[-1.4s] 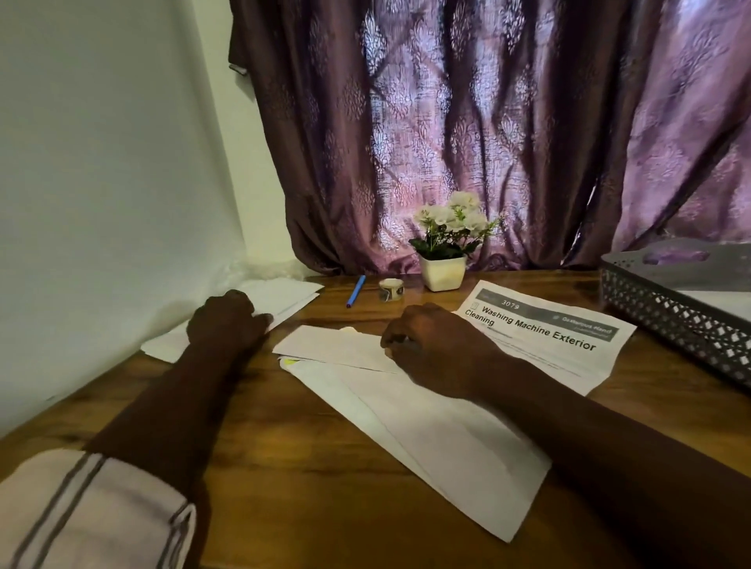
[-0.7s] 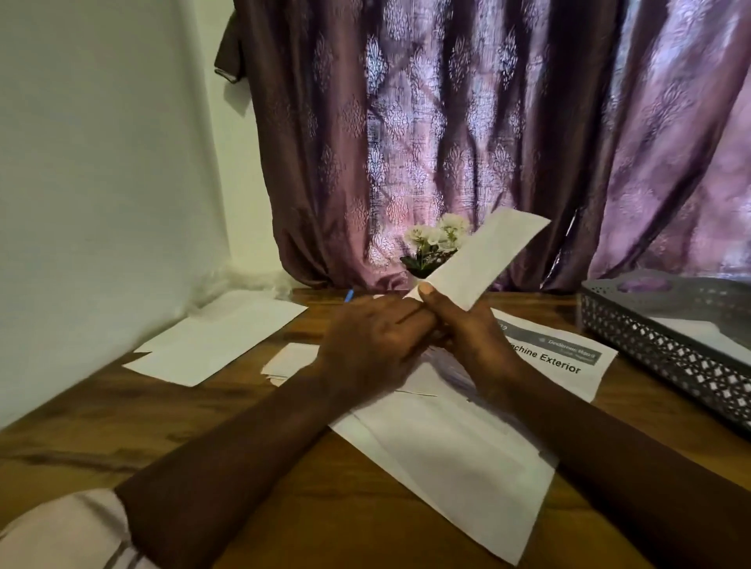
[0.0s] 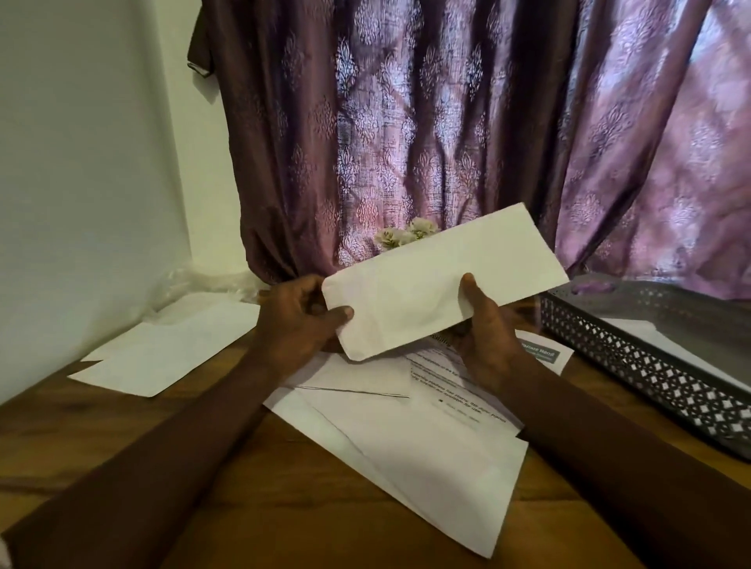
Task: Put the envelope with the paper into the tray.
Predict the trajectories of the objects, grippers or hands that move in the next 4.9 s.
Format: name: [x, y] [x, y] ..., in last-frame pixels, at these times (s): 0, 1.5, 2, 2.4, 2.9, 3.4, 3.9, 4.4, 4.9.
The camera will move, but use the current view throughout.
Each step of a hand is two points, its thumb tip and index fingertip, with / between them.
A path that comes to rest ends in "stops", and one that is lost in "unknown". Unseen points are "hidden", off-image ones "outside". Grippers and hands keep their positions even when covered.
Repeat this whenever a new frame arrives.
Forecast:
white envelope: [444, 279] [444, 315] [445, 317] [452, 315] [458, 311] [462, 309] [447, 312] [453, 308] [461, 312]
left hand: [347, 310]/[342, 292] [375, 314]/[379, 300] [381, 339]/[398, 309] [386, 344]/[410, 327] [420, 363]/[430, 306] [429, 388]/[432, 325] [408, 359]/[419, 333] [454, 416]/[434, 366] [436, 347]/[430, 356]
right hand: [463, 276]/[461, 277] [445, 314]/[411, 314] [443, 315]/[407, 313] [448, 314]/[416, 307] [465, 307]/[430, 299] [462, 311]/[428, 304] [451, 279]/[414, 294] [439, 295]/[412, 301] [455, 279]/[437, 294]

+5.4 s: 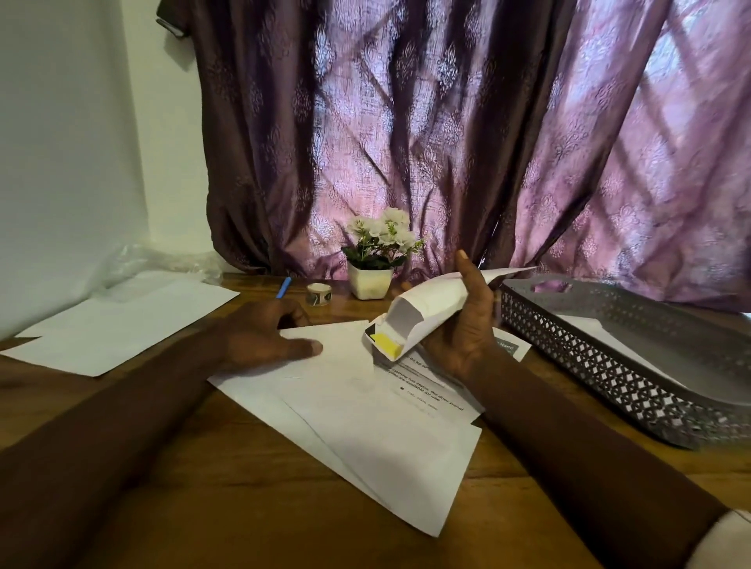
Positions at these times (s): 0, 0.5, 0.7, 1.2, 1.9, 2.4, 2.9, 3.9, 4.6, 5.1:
white envelope: [439, 298] [438, 291] [434, 293] [433, 295] [432, 298] [430, 298] [391, 301] [423, 304] [404, 295] [404, 304]
folded white paper: [307, 361] [328, 358] [328, 343] [346, 346] [368, 313] [367, 314] hidden hidden hidden hidden
left hand: [324, 345]/[303, 337] [346, 334]/[347, 332] [343, 315]/[343, 316] [373, 300]/[371, 305] [374, 318]/[354, 304] [357, 322]/[363, 295] [349, 327]/[350, 312] [390, 357]/[393, 320] [381, 332]/[379, 323] [379, 327]/[382, 303]
right hand: [452, 256]/[428, 276] [449, 255]/[422, 267] [445, 258]/[410, 266] [435, 270]/[418, 277] [433, 266]/[410, 283] [429, 269]/[400, 280] [399, 270]/[352, 284] [462, 281]/[427, 285] [400, 308]/[396, 295] [400, 306]/[380, 296]

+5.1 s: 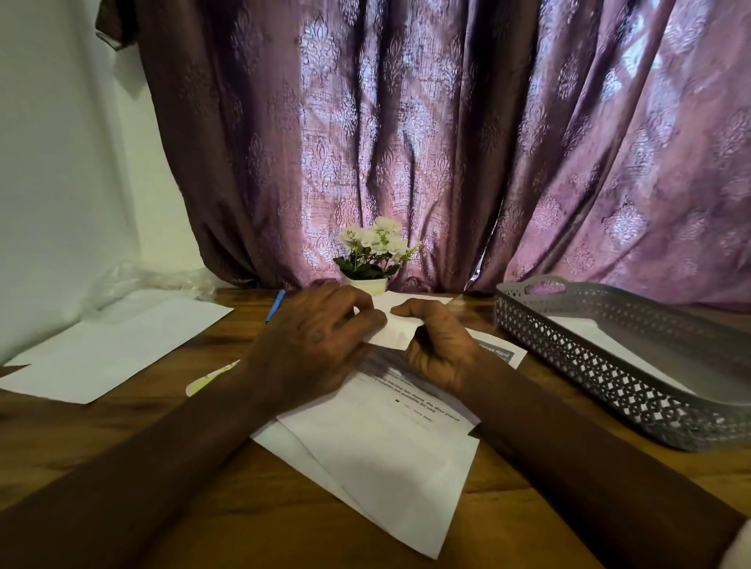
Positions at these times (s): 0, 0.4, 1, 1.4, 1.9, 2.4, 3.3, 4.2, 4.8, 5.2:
white envelope: [394, 319] [332, 282] [307, 357] [348, 367] stops
small roll of stamps: [312, 304] [312, 304] [312, 304] [312, 304] [316, 305] [353, 308] [358, 315] [307, 313] [303, 309] [301, 307]
postage stamp: hidden hidden hidden hidden hidden hidden [370, 313] [367, 319] [386, 307] [407, 334]
left hand: [372, 340]/[374, 316] [249, 277]/[242, 246] [395, 364]/[382, 337] [339, 364]/[315, 332] [316, 311]/[316, 294] [354, 319]/[353, 322] [354, 334]/[363, 321] [298, 325]/[304, 316] [350, 336]/[342, 330] [349, 335]/[343, 335]
right hand: [393, 317]/[373, 307] [409, 281]/[431, 254] [362, 370]/[361, 339] [364, 353]/[366, 338] [356, 350]/[342, 340] [358, 326]/[358, 291] [376, 313]/[375, 316] [380, 323]/[383, 312] [392, 309]/[394, 310] [410, 334]/[417, 342]

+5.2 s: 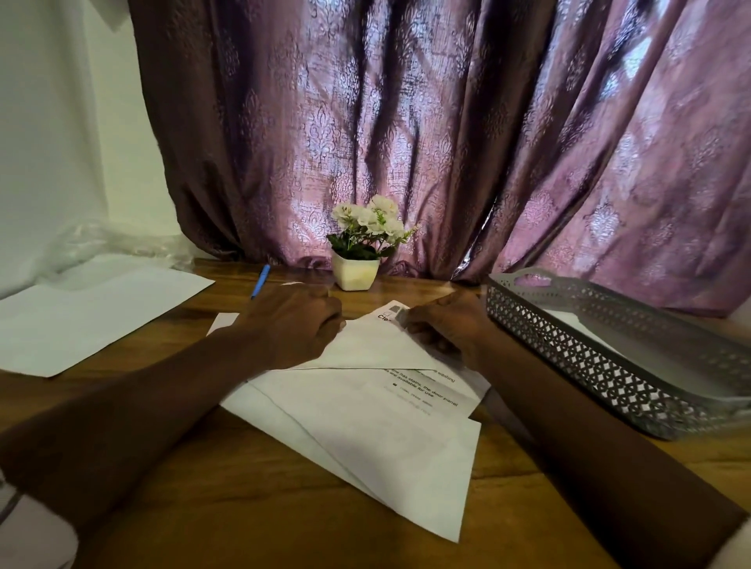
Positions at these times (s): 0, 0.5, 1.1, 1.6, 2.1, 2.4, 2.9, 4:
postage stamp: [402, 318] [396, 325] [395, 328] [394, 330] stops
right hand: [405, 318]/[412, 327] [391, 320]/[401, 334] [389, 323]/[412, 330] [394, 327]/[410, 326] [392, 324]/[392, 328] [393, 326]/[389, 328] [393, 330]/[386, 328] [401, 339]/[398, 323]

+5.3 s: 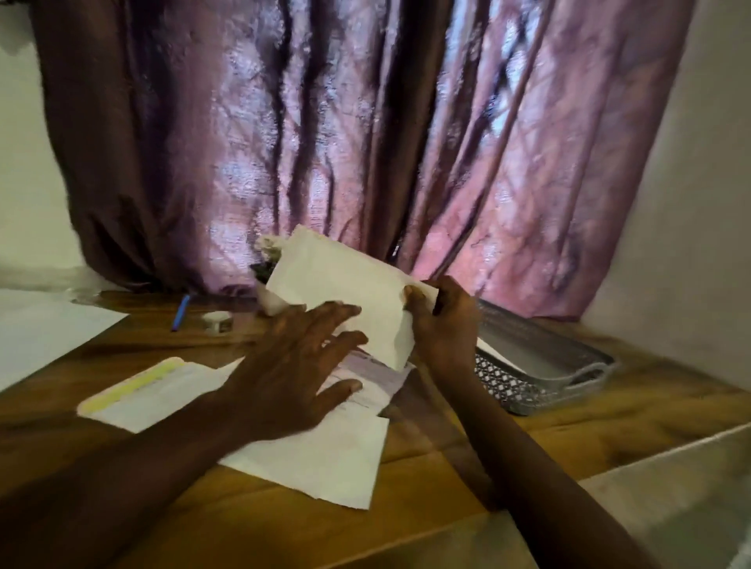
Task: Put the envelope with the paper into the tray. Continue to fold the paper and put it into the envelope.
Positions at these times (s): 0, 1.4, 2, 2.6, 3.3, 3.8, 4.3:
white envelope: [350, 293] [464, 336] stops
printed sheet of paper: [358, 389] [299, 396] [300, 389] [266, 369] [271, 392] [245, 386] [265, 363]
left hand: [356, 383]/[360, 343] [273, 358]/[257, 362] [270, 359]/[250, 350] [233, 310]/[232, 303] [217, 330]/[225, 323] [191, 314]/[191, 313] [199, 309]/[209, 299]
right hand: [414, 288]/[421, 296] [287, 351]/[298, 341] [325, 340]/[351, 330] [288, 326]/[272, 316] [268, 330]/[274, 313] [314, 307]/[322, 335] [338, 291]/[307, 303]

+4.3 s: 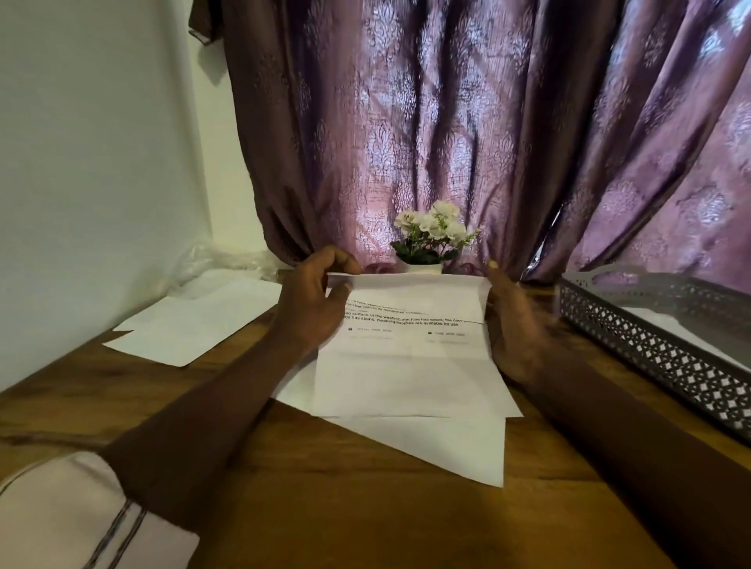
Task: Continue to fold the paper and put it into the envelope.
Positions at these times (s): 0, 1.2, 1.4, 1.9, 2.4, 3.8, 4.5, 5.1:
printed sheet of paper: [405, 340] [400, 326] [401, 331] [396, 337] [400, 360] [415, 311] [410, 305] [387, 358]
left hand: [345, 284]/[354, 275] [356, 283]/[347, 263] [351, 300]/[354, 285] [352, 309]/[356, 291] [368, 296]/[358, 313] [415, 334]/[403, 299] [368, 259]/[344, 287] [372, 334]/[359, 318]
right hand: [483, 267]/[448, 280] [455, 281]/[449, 280] [453, 306]/[443, 295] [449, 309]/[441, 297] [439, 310]/[435, 301] [444, 316]/[438, 285] [448, 284]/[447, 285] [395, 361]/[384, 342]

